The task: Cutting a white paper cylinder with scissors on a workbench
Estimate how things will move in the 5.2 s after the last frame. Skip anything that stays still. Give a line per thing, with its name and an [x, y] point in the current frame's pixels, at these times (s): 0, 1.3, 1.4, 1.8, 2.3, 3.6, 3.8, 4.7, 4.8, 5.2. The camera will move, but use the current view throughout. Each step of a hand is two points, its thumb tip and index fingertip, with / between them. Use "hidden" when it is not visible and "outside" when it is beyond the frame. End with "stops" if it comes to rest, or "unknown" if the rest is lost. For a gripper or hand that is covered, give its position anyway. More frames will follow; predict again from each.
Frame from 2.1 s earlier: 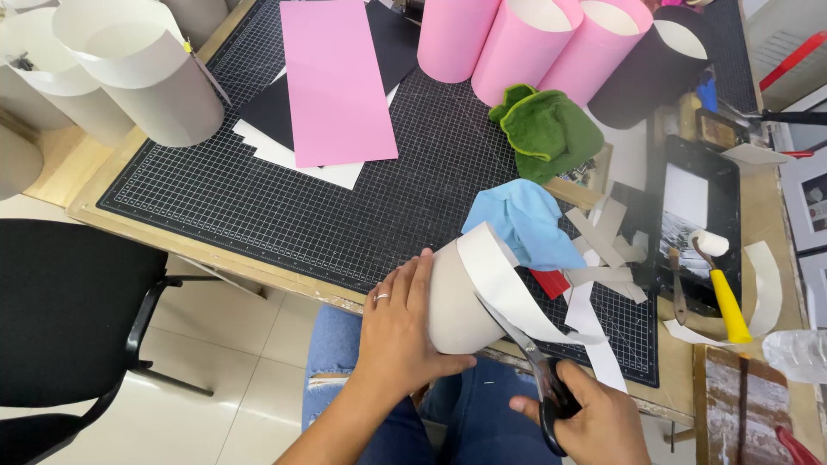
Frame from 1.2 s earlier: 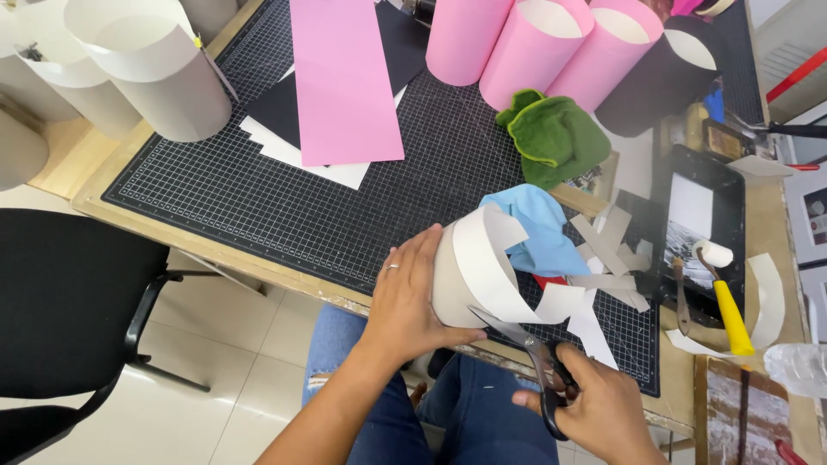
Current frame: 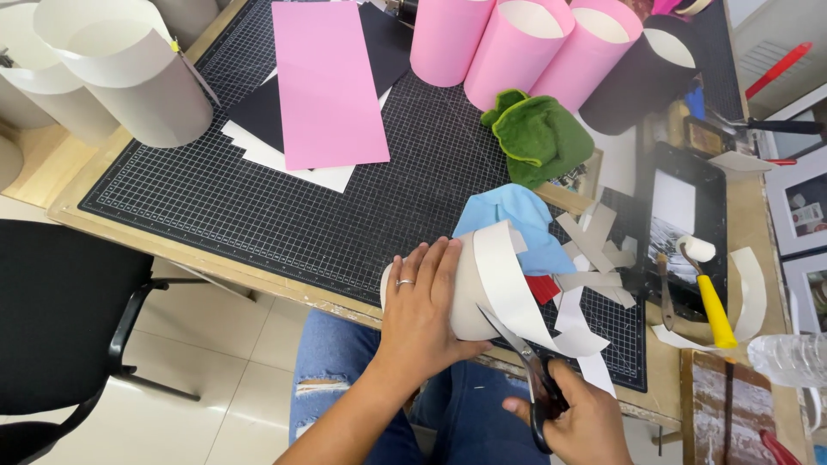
white paper cylinder: [465, 287] [475, 293] [479, 295] [479, 298] [482, 301] [464, 281] [465, 277] [483, 285] [484, 285] [486, 291]
black-handled scissors: [529, 357] [539, 361] [539, 360] [542, 363] [545, 364] [511, 343] [528, 342] [545, 353] [546, 355] [545, 360]
curled white paper strip: [519, 307] [527, 310] [530, 312] [533, 315] [544, 325] [526, 333] [520, 317] [548, 325] [550, 325] [553, 332]
left hand: [483, 349]/[456, 245] [490, 364]/[454, 247] [492, 364]/[459, 251] [495, 363]/[457, 258] [507, 364]/[462, 270] [464, 339]/[422, 244] [479, 347]/[437, 226] [501, 349]/[467, 244] [501, 350]/[468, 245] [501, 355]/[472, 251]
right hand: [509, 403]/[546, 391] [514, 411]/[553, 398] [515, 412]/[551, 400] [521, 412]/[566, 415] [522, 415]/[569, 416] [499, 396]/[539, 381] [513, 392]/[559, 385] [522, 405]/[563, 391] [521, 407]/[558, 395] [520, 412]/[559, 395]

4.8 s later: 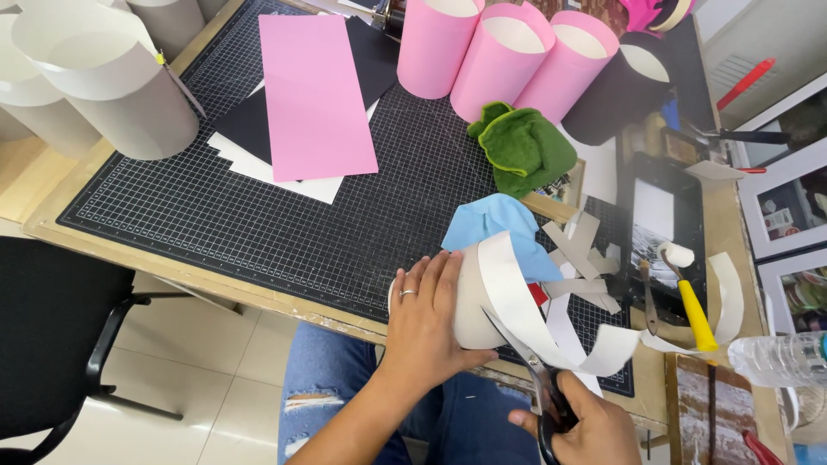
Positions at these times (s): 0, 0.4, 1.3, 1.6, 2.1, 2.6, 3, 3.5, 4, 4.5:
white paper cylinder: [473, 294] [475, 300] [472, 302] [472, 300] [478, 303] [483, 309] [485, 312] [477, 313] [451, 291] [450, 293]
black-handled scissors: [535, 363] [534, 367] [529, 366] [530, 365] [538, 369] [547, 379] [550, 379] [539, 375] [508, 350] [511, 356]
curled white paper strip: [538, 333] [541, 340] [536, 340] [539, 343] [545, 342] [550, 349] [562, 358] [555, 358] [539, 341] [536, 352]
left hand: [491, 359]/[456, 255] [491, 364]/[461, 261] [492, 367]/[459, 265] [494, 365]/[457, 263] [491, 375]/[457, 258] [495, 374]/[460, 268] [501, 375]/[464, 275] [481, 383]/[447, 261] [455, 347]/[419, 252] [458, 350]/[423, 255]
right hand: [511, 416]/[547, 402] [510, 420]/[549, 402] [503, 422]/[543, 398] [506, 418]/[540, 403] [517, 418]/[560, 423] [528, 433]/[569, 430] [527, 431]/[562, 426] [523, 430]/[566, 424] [494, 406]/[539, 388] [493, 411]/[534, 397]

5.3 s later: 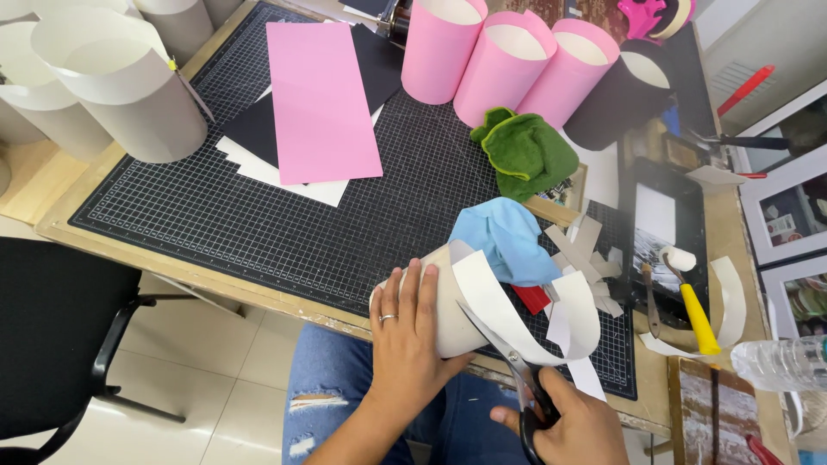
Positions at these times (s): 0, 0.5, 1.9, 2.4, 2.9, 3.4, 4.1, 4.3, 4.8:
white paper cylinder: [450, 302] [455, 299] [464, 308] [467, 313] [471, 315] [476, 304] [468, 299] stops
black-handled scissors: [516, 360] [513, 359] [533, 364] [540, 369] [546, 368] [573, 349] [601, 354] [696, 327] [818, 256]
curled white paper strip: [553, 358] [548, 347] [568, 354] [576, 354] [590, 351] [567, 349] [575, 362] [693, 382] [727, 355]
left hand: [473, 352]/[431, 269] [465, 350]/[422, 262] [485, 369]/[441, 272] [489, 375]/[446, 277] [491, 373]/[454, 280] [485, 363]/[439, 269] [482, 358]/[431, 259] [480, 355]/[424, 260] [476, 358]/[424, 257]
right hand: [493, 412]/[536, 408] [493, 413]/[540, 405] [510, 412]/[545, 392] [522, 416]/[574, 422] [526, 414]/[566, 418] [541, 373]/[576, 380] [577, 381]/[598, 385] [666, 345]/[697, 345] [769, 289]/[818, 277]

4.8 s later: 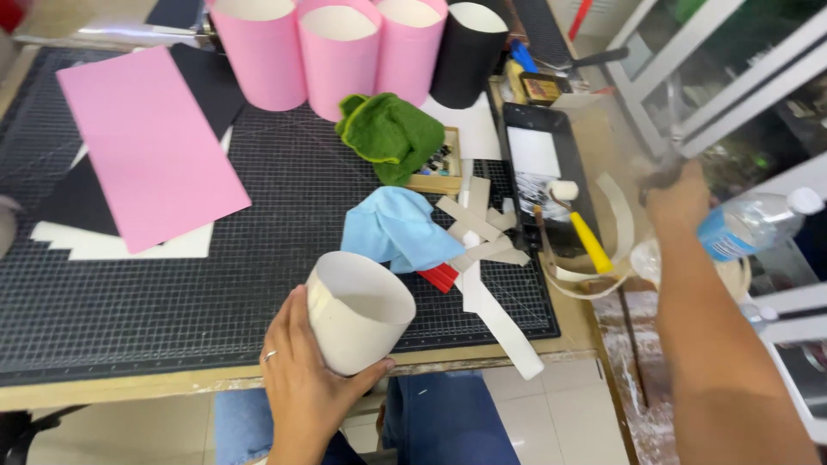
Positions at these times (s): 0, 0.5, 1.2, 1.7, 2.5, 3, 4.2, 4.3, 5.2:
black-handled scissors: [673, 152] [617, 196] [366, 241] [395, 282] [395, 297] [402, 298] [422, 335] stops
curled white paper strip: [589, 292] [607, 242] stops
left hand: [389, 367]/[297, 289] [385, 364]/[286, 278] [386, 373]/[303, 280] [372, 377]/[294, 274] [376, 375]/[301, 270] [384, 369]/[299, 279] [373, 369]/[304, 268] [376, 367]/[303, 269] [378, 366]/[296, 273]
right hand: [645, 194]/[678, 171] [597, 202]/[597, 197] [351, 301]/[368, 279] [382, 324]/[391, 308] [382, 341]/[400, 323] [382, 339]/[399, 319] [419, 390]/[458, 360] [418, 391]/[456, 361] [425, 395]/[462, 379]

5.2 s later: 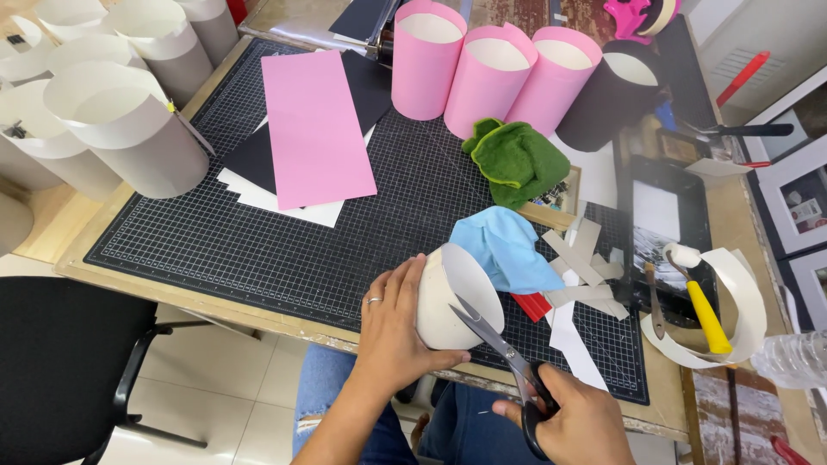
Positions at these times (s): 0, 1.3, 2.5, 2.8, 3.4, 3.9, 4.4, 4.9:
white paper cylinder: [457, 297] [458, 303] [461, 310] [463, 311] [466, 317] stops
black-handled scissors: [510, 355] [520, 362] [528, 363] [525, 370] stops
left hand: [464, 363]/[419, 257] [469, 368]/[419, 265] [479, 367]/[422, 279] [486, 370]/[424, 281] [493, 369]/[435, 286] [487, 376]/[435, 278] [491, 379]/[438, 284] [493, 376]/[434, 287]
right hand: [498, 407]/[539, 404] [506, 413]/[552, 399] [509, 419]/[561, 419] [515, 429]/[558, 414] [510, 428]/[559, 428] [518, 422]/[571, 426] [511, 428]/[567, 427] [514, 427]/[575, 432]

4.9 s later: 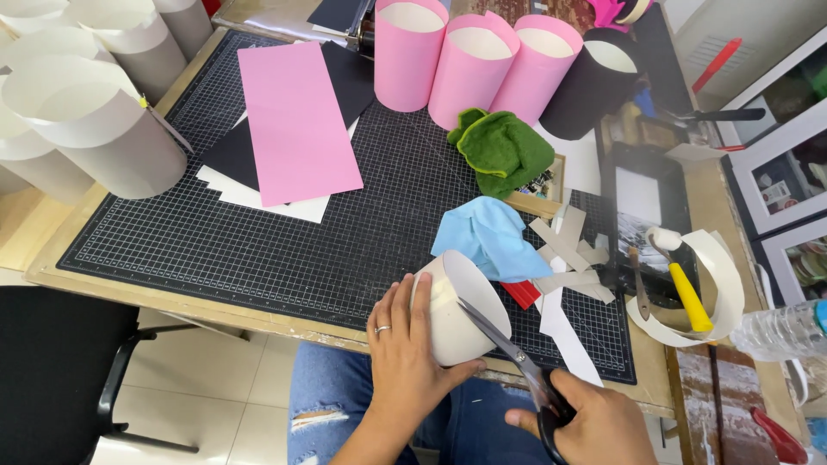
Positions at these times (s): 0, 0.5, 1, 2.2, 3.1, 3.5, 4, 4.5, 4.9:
white paper cylinder: [460, 309] [463, 313] [465, 316] [462, 317] [462, 296] [506, 301] [471, 298] [425, 300] [435, 283]
black-handled scissors: [519, 359] [521, 364] [532, 365] [529, 365] [507, 357] [552, 328] [529, 303] [504, 276] [504, 264]
left hand: [485, 364]/[424, 279] [484, 369]/[432, 285] [489, 365]/[438, 289] [473, 385]/[412, 277] [465, 355]/[409, 264] [478, 350]/[478, 274] [467, 316]/[470, 306] [456, 317]/[450, 299] [461, 332]/[424, 219]
right hand: [508, 413]/[567, 414] [505, 424]/[553, 415] [518, 426]/[567, 414] [514, 419]/[572, 411] [506, 425]/[553, 390] [529, 378]/[567, 365] [487, 327]/[506, 321] [457, 310]/[478, 303] [463, 306]/[480, 298]

